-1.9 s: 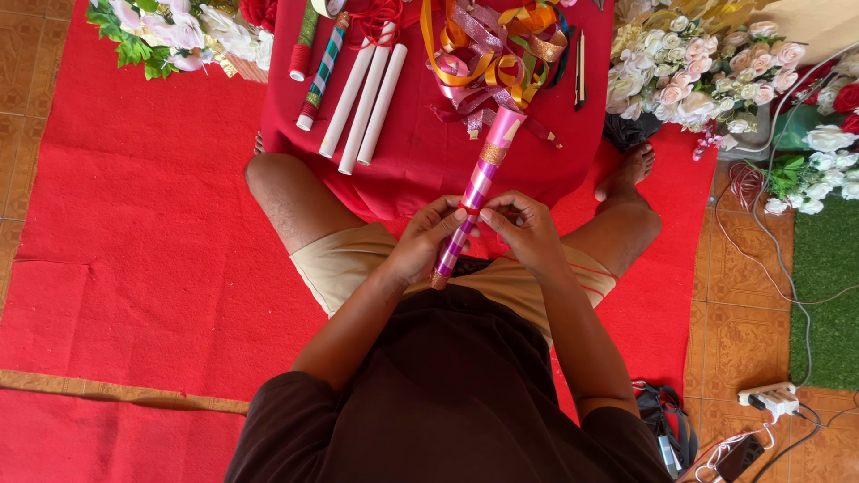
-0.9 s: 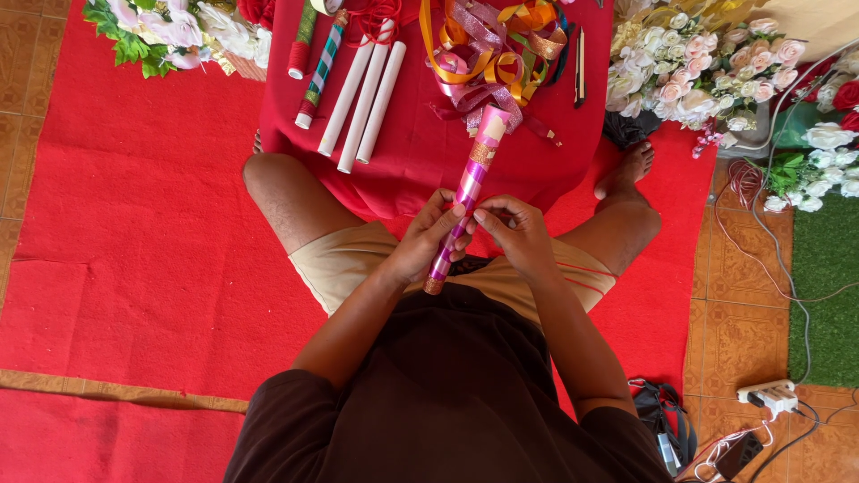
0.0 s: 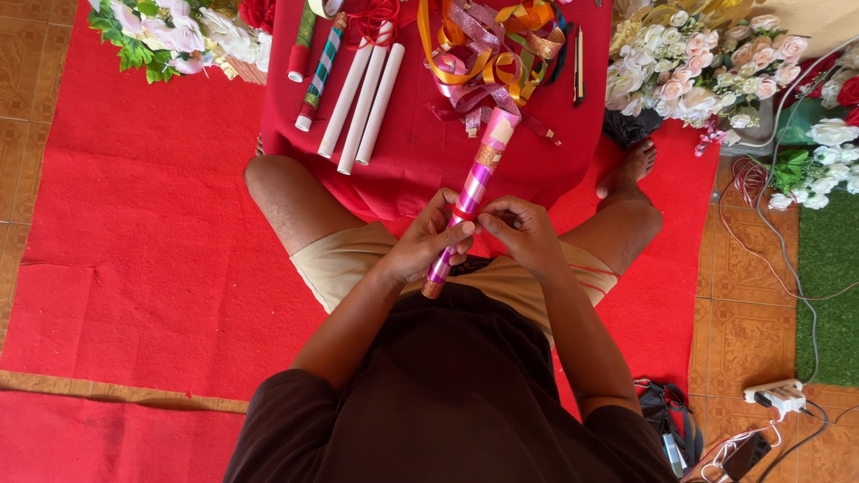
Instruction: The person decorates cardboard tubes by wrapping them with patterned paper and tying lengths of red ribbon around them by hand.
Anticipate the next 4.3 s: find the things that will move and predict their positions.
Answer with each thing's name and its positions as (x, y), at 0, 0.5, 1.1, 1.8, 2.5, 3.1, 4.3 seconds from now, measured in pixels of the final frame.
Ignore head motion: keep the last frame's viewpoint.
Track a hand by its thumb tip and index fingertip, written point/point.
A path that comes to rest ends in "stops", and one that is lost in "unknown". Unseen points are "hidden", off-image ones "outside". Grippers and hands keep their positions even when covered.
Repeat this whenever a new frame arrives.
pink and purple wrapped tube: (468, 204) (474, 198) (476, 195) (475, 193) (478, 197) (490, 262) (483, 172)
thin red ribbon cord: (468, 216) (471, 212) (476, 206) (475, 204) (477, 210) (484, 251) (482, 187)
left hand: (470, 226)/(466, 207) (468, 217)/(477, 205) (465, 209)/(472, 196) (469, 209)/(475, 200) (474, 227)/(479, 206) (464, 273)/(473, 245) (474, 196)/(475, 163)
right hand: (475, 218)/(478, 217) (477, 217)/(481, 215) (480, 213)/(481, 210) (483, 212)/(483, 208) (488, 214)/(490, 214) (502, 216)/(503, 211) (492, 211)/(487, 209)

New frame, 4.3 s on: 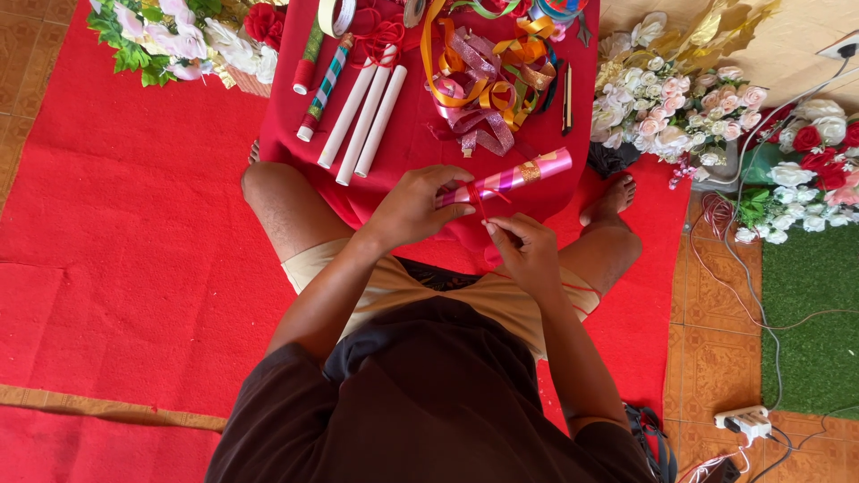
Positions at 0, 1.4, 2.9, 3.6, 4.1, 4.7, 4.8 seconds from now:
pink and purple wrapped tube: (483, 188) (465, 204) (474, 265) (472, 194) (481, 195) (487, 206) (487, 208)
thin red ribbon cord: (481, 203) (464, 208) (470, 258) (469, 202) (476, 204) (478, 215) (477, 219)
left hand: (473, 210)/(475, 179) (446, 223)/(450, 201) (451, 276)/(460, 250) (455, 216)/(463, 178) (473, 216)/(477, 182) (469, 225)/(472, 202) (466, 230)/(473, 207)

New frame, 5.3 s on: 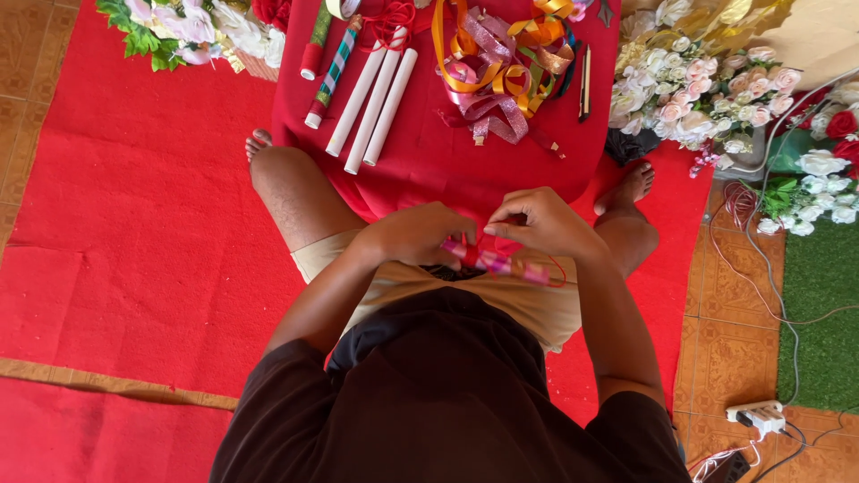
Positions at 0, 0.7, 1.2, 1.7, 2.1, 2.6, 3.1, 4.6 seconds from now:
pink and purple wrapped tube: (481, 259) (472, 184) (354, 116) (512, 206) (485, 188) (492, 205) (479, 286) (497, 278)
thin red ribbon cord: (475, 254) (474, 196) (421, 172) (499, 213) (482, 204) (485, 216) (475, 278) (484, 271)
left hand: (461, 267)/(473, 244) (458, 205)/(469, 175) (354, 147)/(343, 108) (497, 228)/(504, 193) (472, 215)/(473, 179) (475, 228)/(484, 194) (461, 291)/(476, 269) (473, 283)/(492, 259)
right hand: (487, 233)/(487, 232) (495, 232)/(487, 224) (548, 263)/(541, 264) (486, 235)/(502, 211) (504, 225)/(496, 226) (514, 218)/(504, 223) (491, 235)/(491, 235) (502, 219)/(501, 221)

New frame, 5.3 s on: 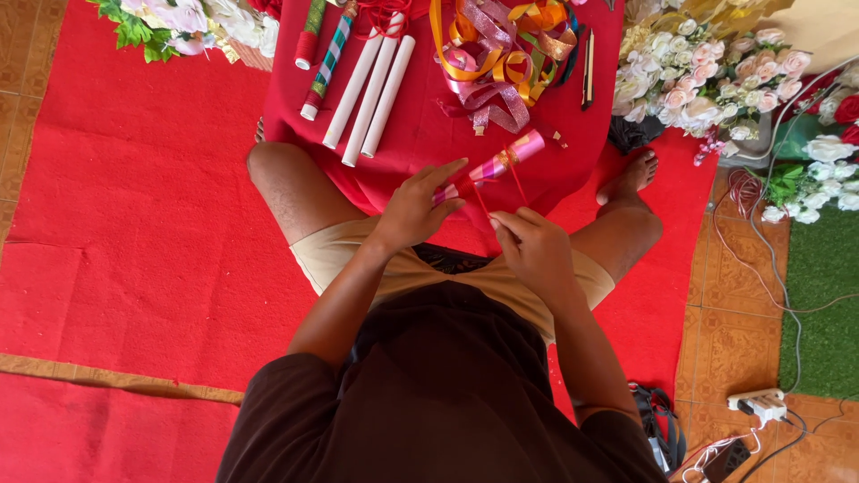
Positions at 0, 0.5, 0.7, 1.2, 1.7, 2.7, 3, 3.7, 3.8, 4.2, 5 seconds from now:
pink and purple wrapped tube: (470, 180) (465, 163) (479, 183) (489, 276) (480, 191) (502, 267) (482, 260) (480, 169) (486, 171) (500, 232) (480, 208)
thin red ribbon cord: (474, 192) (474, 176) (476, 196) (487, 267) (480, 199) (489, 261) (479, 256) (483, 176) (486, 178) (490, 233) (479, 209)
left hand: (465, 202)/(468, 162) (456, 188)/(455, 153) (459, 213)/(470, 173) (468, 279)/(486, 247) (463, 214)/(473, 182) (476, 271)/(511, 245) (464, 268)/(485, 243) (474, 194)/(478, 155) (476, 197)/(481, 153) (479, 245)/(509, 208) (467, 222)/(483, 192)
right hand: (494, 225)/(488, 217) (533, 221)/(527, 217) (541, 213)/(534, 215) (508, 195)/(507, 196) (506, 226)/(502, 225) (511, 208)/(512, 217) (501, 209)/(498, 208) (522, 209)/(515, 203) (528, 204)/(518, 202) (522, 204)/(512, 216) (504, 210)/(504, 213)

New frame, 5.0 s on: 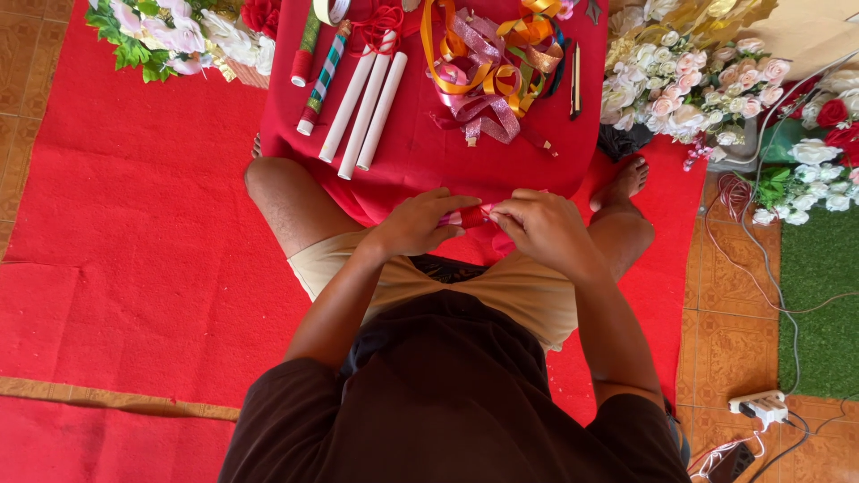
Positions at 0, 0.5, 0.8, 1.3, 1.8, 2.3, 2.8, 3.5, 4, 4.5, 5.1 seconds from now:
pink and purple wrapped tube: (474, 216) (474, 206) (472, 184) (486, 194) (480, 184) (481, 190) (484, 192) (491, 204) (499, 283) (483, 248) (480, 216)
thin red ribbon cord: (472, 216) (471, 208) (471, 190) (482, 200) (480, 190) (481, 194) (482, 198) (486, 212) (489, 280) (481, 248) (476, 220)
left hand: (462, 229)/(477, 200) (461, 223)/(474, 191) (464, 208)/(471, 168) (473, 220)/(484, 175) (468, 208)/(471, 163) (468, 210)/(473, 168) (468, 213)/(473, 173) (468, 228)/(483, 188) (470, 286)/(489, 258) (470, 259)/(490, 230) (469, 238)/(486, 200)
right hand: (497, 217)/(497, 219) (491, 208)/(486, 205) (494, 207)/(488, 201) (515, 203)/(506, 204) (510, 207)/(501, 208) (514, 204)/(506, 204) (515, 199)/(508, 207) (514, 206)/(508, 219) (495, 244)/(495, 244) (488, 228)/(488, 228) (494, 218)/(494, 218)

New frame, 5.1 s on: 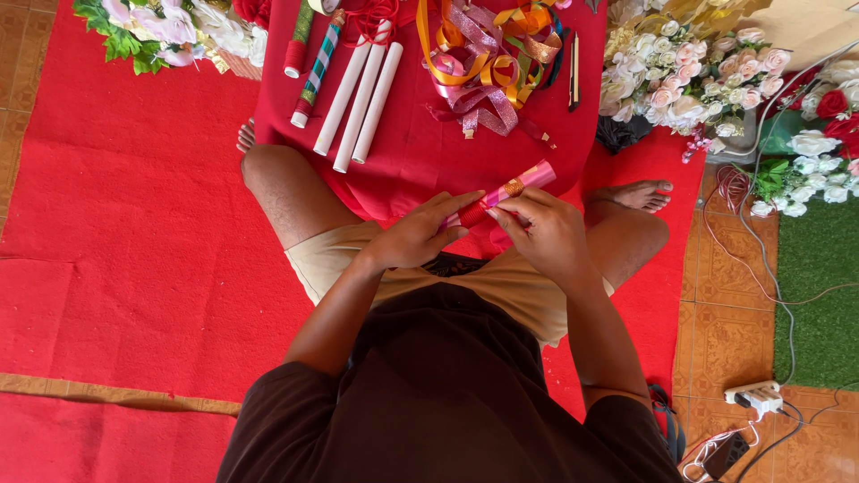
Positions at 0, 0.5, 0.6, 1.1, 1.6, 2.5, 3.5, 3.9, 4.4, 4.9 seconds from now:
left hand: (466, 230)/(484, 192) (468, 221)/(477, 181) (468, 216)/(475, 176) (476, 228)/(487, 184) (471, 224)/(484, 186) (466, 211)/(493, 199) (468, 215)/(491, 204) (462, 211)/(481, 202) (462, 210)/(478, 204) (456, 207)/(472, 201)
right hand: (492, 209)/(492, 209) (492, 211)/(492, 208) (495, 206)/(493, 205) (509, 206)/(511, 202) (499, 209)/(506, 207) (496, 216)/(504, 215) (503, 205)/(508, 205) (501, 200)/(506, 202) (510, 211)/(517, 213) (488, 225)/(486, 219)

